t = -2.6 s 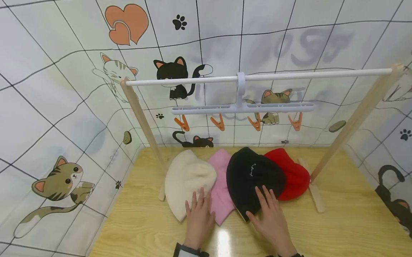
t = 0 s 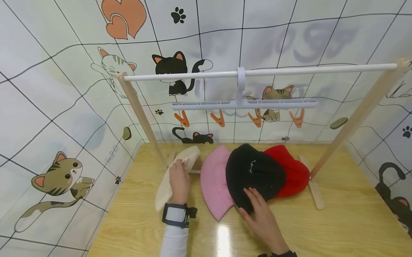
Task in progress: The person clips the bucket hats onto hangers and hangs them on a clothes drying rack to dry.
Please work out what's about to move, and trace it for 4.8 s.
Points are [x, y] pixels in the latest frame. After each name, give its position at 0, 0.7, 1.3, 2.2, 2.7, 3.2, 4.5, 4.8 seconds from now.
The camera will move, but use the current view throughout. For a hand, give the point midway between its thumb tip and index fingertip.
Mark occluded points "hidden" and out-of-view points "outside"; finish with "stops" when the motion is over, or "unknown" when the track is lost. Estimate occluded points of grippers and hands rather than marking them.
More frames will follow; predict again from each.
cream bucket hat: [175, 175] [179, 156] [184, 153] [188, 155] [187, 159] [187, 158] [184, 152] [183, 152]
pale lavender hanger with orange clips: [242, 104] [242, 104] [242, 104] [242, 104] [242, 104] [241, 104] [238, 107] [234, 108]
left hand: [185, 165] [172, 155] [174, 147] [178, 146] [179, 145] [179, 144] [174, 134] [173, 134]
right hand: [245, 200] [241, 201] [233, 184] [205, 145] [191, 124] [182, 107] [177, 112] [175, 113]

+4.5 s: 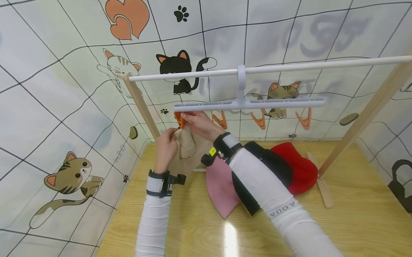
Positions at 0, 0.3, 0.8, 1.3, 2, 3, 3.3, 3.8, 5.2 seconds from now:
cream bucket hat: [189, 151] [188, 151] [184, 151] [182, 151] [180, 150] [183, 152] [184, 153] [182, 154] [182, 165]
pale lavender hanger with orange clips: [243, 105] [239, 107] [232, 107] [230, 103] [220, 99] stops
left hand: [179, 133] [178, 133] [172, 132] [170, 133] [167, 134] [168, 139] [169, 141] [167, 140] [226, 156]
right hand: [182, 111] [180, 112] [177, 113] [177, 116] [203, 150] [218, 175] [228, 177] [238, 180] [267, 185]

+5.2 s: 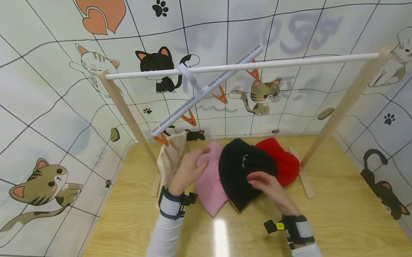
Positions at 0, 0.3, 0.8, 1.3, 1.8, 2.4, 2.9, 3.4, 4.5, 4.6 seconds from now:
black bucket hat: [245, 171] [245, 171] [245, 171] [245, 171] [245, 171] [241, 171] [237, 172] [235, 171] [219, 165] [217, 164]
left hand: [212, 154] [226, 158] [247, 165] [266, 173] [279, 184] [272, 187] [264, 184] [261, 183] [240, 156] [237, 154]
right hand: [253, 180] [261, 178] [277, 178] [285, 185] [291, 188] [288, 190] [286, 191] [284, 193] [276, 194] [276, 194]

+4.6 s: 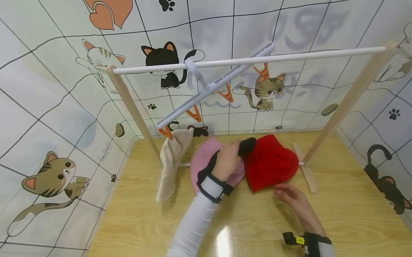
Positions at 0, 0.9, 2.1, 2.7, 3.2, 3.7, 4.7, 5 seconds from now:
black bucket hat: [223, 157] [222, 145] [209, 147] [204, 147] [203, 146] [202, 146] stops
left hand: [241, 150] [220, 133] [201, 133] [194, 134] [192, 134] [192, 133] stops
right hand: [279, 189] [276, 184] [256, 159] [230, 140] [209, 115] [195, 108] stops

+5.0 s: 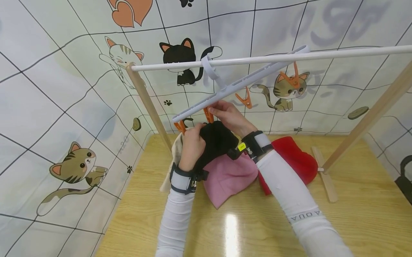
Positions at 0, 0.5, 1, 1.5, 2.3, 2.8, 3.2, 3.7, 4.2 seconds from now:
left hand: [203, 130] [202, 129] [202, 127] [202, 127] [203, 126] [204, 126] [207, 125] [235, 138] [250, 170]
right hand: [210, 108] [211, 108] [211, 108] [212, 109] [237, 120] [241, 131] [245, 136] [251, 141] [253, 147]

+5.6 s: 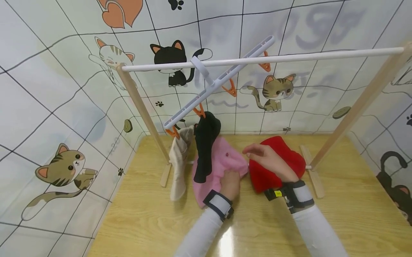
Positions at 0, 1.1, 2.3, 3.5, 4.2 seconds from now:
pink bucket hat: [221, 166] [225, 156] [217, 150] [218, 151] [222, 147]
pale lavender hanger with orange clips: [214, 86] [214, 86] [214, 86] [210, 95] [209, 97]
left hand: [239, 181] [227, 156] [213, 149] [217, 144] [219, 133]
right hand: [249, 154] [246, 153] [246, 101] [227, 96] [224, 102]

